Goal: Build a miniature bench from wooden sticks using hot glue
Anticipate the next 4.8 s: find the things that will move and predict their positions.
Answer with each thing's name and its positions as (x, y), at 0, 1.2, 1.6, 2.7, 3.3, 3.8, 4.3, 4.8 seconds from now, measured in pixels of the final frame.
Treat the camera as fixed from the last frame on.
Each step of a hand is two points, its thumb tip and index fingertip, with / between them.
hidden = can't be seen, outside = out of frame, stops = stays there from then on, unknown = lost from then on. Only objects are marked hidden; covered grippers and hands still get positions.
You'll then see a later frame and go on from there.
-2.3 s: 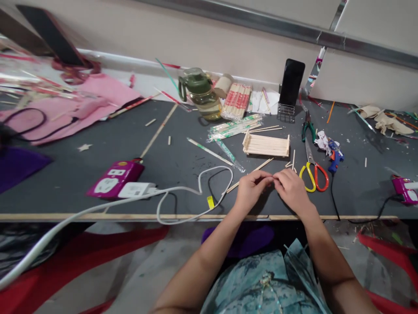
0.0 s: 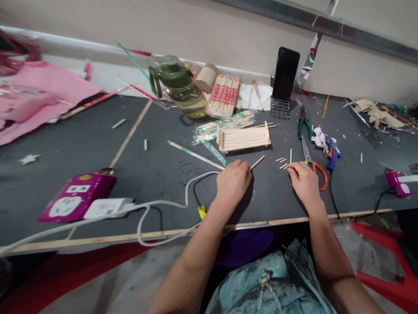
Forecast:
miniature wooden stick bench: (244, 138) (244, 138) (248, 148) (255, 158) stops
pair of long wooden sticks: (253, 166) (275, 111) (275, 120) (256, 144) stops
left hand: (248, 170)/(248, 174) (216, 136)/(199, 127) (212, 135)/(222, 134) (233, 139)/(234, 141) (234, 143)/(231, 143) (230, 141)/(226, 140) (234, 144)/(229, 142) (234, 144)/(230, 143)
right hand: (290, 169)/(286, 170) (287, 135)/(285, 141) (283, 141)/(283, 151) (283, 145)/(279, 149) stops

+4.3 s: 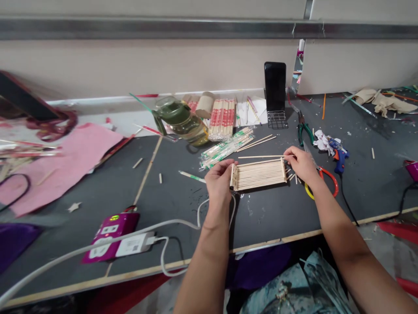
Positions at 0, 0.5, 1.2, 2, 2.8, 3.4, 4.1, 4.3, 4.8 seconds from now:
pair of long wooden sticks: (260, 160) (258, 161) (258, 159) (258, 158) (258, 161) (259, 161) (266, 148) (262, 152) (259, 157)
right hand: (286, 157)/(284, 159) (285, 156)/(282, 159) (283, 156)/(281, 160) (283, 154)/(280, 157) (285, 155)/(281, 155) (289, 156)/(285, 155) (291, 149)/(289, 149) stops

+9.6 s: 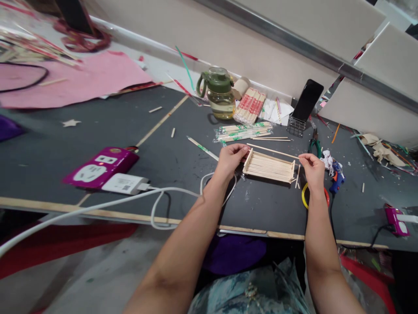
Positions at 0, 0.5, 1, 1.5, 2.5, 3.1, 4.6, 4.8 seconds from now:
left hand: (252, 147)/(250, 150) (252, 148)/(250, 150) (250, 147)/(248, 150) (245, 141)/(246, 141) (247, 144)/(246, 144) (246, 147)/(248, 144) stops

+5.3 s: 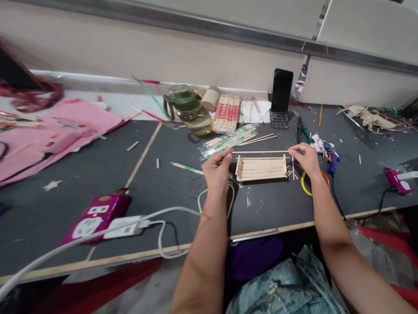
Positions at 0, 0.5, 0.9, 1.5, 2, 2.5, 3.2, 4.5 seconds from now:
miniature wooden stick bench: (262, 168) (262, 168) (262, 168) (262, 168) (262, 168) (262, 168) (262, 168) (239, 157)
pair of long wooden sticks: (261, 152) (261, 151) (261, 151) (261, 152) (261, 152) (261, 152) (260, 158) (266, 135)
left hand: (232, 154)/(232, 150) (232, 154)/(232, 149) (232, 154)/(232, 149) (232, 154)/(232, 150) (232, 154)/(232, 150) (233, 155)/(233, 150) (236, 157)/(235, 158) (216, 145)/(220, 156)

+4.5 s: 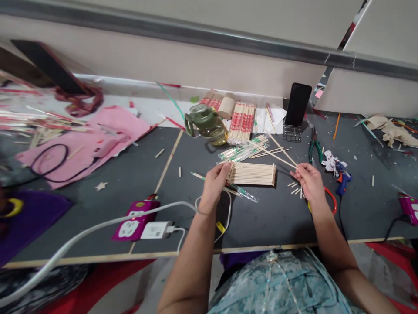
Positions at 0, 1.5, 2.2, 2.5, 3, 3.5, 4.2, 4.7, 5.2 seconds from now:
miniature wooden stick bench: (251, 174) (265, 165) stops
pair of long wooden sticks: (279, 154) (284, 140) (256, 189) (267, 189) (281, 192) (273, 187) (279, 205) (283, 197) (282, 180)
right hand: (299, 167)/(299, 167) (295, 153)/(297, 155) (283, 200)/(283, 201) (301, 194)/(297, 202) (282, 182)/(283, 185) (297, 179)/(293, 181) (282, 186)/(282, 189) (281, 181)/(280, 186) (279, 185)/(276, 189)

